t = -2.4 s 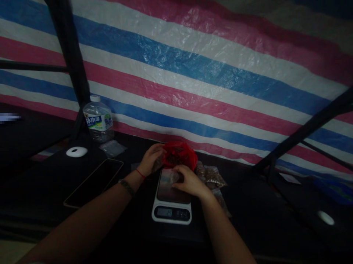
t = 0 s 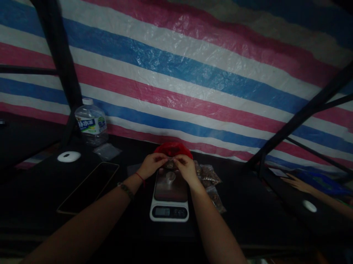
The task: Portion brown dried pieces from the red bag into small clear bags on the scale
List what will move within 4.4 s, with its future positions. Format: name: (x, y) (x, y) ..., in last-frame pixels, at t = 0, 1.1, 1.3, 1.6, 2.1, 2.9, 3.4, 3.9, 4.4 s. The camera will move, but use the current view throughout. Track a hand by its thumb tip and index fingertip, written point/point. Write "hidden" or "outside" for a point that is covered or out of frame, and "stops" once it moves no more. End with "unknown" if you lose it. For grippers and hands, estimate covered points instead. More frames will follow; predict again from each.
small clear bag of brown pieces: (170, 164) (169, 166) (171, 165) (171, 163) (235, 183) (228, 196) stops
empty small clear zip bag: hidden hidden hidden hidden (140, 170) (149, 144) (172, 158) (173, 154) (173, 153)
left hand: (167, 159)/(167, 159) (169, 164)/(169, 163) (168, 160)/(168, 160) (166, 159)/(165, 160) (151, 159)/(146, 161) (146, 143)/(148, 138) (168, 160)/(172, 157) (172, 164)/(171, 162) (173, 167)/(173, 164)
right hand: (175, 160)/(173, 160) (172, 163)/(169, 164) (174, 160)/(173, 161) (177, 158)/(175, 160) (239, 177)/(236, 177) (191, 156)/(189, 150) (174, 163)/(171, 159) (180, 159)/(179, 159) (173, 164)/(174, 166)

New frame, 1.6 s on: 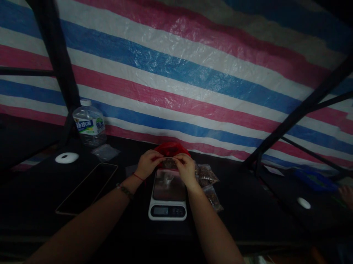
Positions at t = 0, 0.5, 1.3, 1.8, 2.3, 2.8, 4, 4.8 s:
small clear bag of brown pieces: (169, 163) (232, 181) (224, 194) stops
empty small clear zip bag: hidden (139, 171) (148, 145) (170, 158) (171, 154) (171, 153) (173, 157) (171, 159)
left hand: (164, 159)/(163, 160) (150, 159)/(144, 161) (145, 144)/(146, 138) (166, 160)/(170, 157) (170, 164)/(169, 162) (171, 167)/(171, 164) (169, 168)/(168, 170) (168, 165)/(166, 170)
right hand: (175, 158)/(173, 160) (235, 176)/(233, 176) (189, 156)/(187, 150) (172, 163)/(169, 159) (178, 159)/(177, 159) (172, 164)/(172, 166) (169, 168)/(169, 171) (172, 166)/(170, 169)

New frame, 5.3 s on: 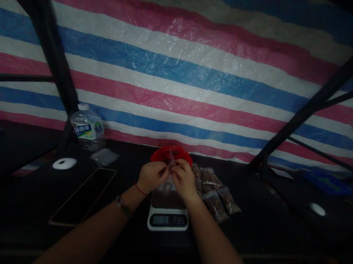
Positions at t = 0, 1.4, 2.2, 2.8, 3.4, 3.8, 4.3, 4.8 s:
small clear plastic cup: (168, 188) (168, 188) (168, 188) (168, 188) (168, 188) (168, 188) (170, 169) (159, 159)
empty small clear zip bag: (171, 161) (151, 157) (153, 160) (153, 160) (142, 158) (142, 167) (130, 173) (130, 173)
left hand: (169, 168)/(165, 173) (156, 160)/(151, 156) (157, 162)/(156, 159) (156, 162)/(156, 160) (148, 158)/(141, 158) (147, 172)/(149, 159) (171, 174)/(172, 170) (160, 162)/(162, 155)
right hand: (176, 170)/(169, 170) (184, 164)/(184, 158) (188, 163)/(186, 161) (168, 169)/(164, 166) (169, 170)/(164, 168) (170, 169)/(165, 169) (170, 165)/(168, 166) (171, 162)/(168, 162)

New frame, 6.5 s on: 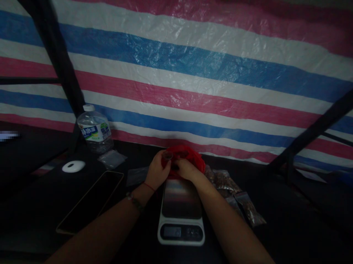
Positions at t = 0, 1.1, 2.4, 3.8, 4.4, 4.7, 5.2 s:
small clear plastic cup: (167, 158) (167, 158) (169, 160) (175, 163) (173, 164) stops
left hand: (168, 161)/(168, 152) (169, 162)/(167, 153) (170, 164)/(170, 153) (174, 169)/(177, 159) (175, 170)/(176, 157) (175, 169)/(175, 155) (175, 168)/(174, 153)
right hand: (174, 170)/(171, 170) (176, 172)/(170, 169) (182, 169)/(179, 169) unknown

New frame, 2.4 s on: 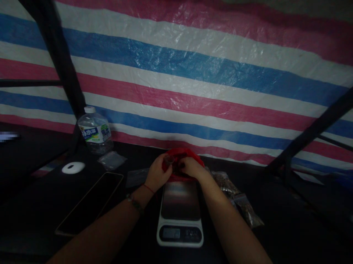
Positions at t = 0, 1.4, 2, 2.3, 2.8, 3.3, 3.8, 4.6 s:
left hand: (170, 166)/(169, 155) (173, 170)/(177, 160) (174, 171)/(175, 159) (175, 171)/(175, 156) (174, 169)/(174, 154) stops

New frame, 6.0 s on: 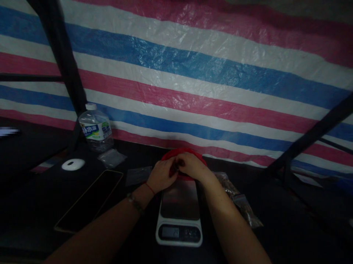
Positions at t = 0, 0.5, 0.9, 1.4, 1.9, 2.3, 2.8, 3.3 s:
small clear plastic cup: (174, 166) (174, 164) (173, 166) (171, 162) stops
left hand: (176, 172)/(179, 160) (176, 170)/(176, 157) (175, 171)/(176, 161) (172, 167)/(174, 157) (170, 166)/(170, 152) (171, 168)/(173, 153) (169, 166)/(169, 152) (170, 167)/(170, 153)
right hand: (180, 167)/(175, 165) (182, 159)/(177, 160) (188, 171)/(187, 171) (195, 181)/(192, 182) (194, 174)/(190, 176) (179, 167)/(174, 166) (176, 169)/(173, 168) unknown

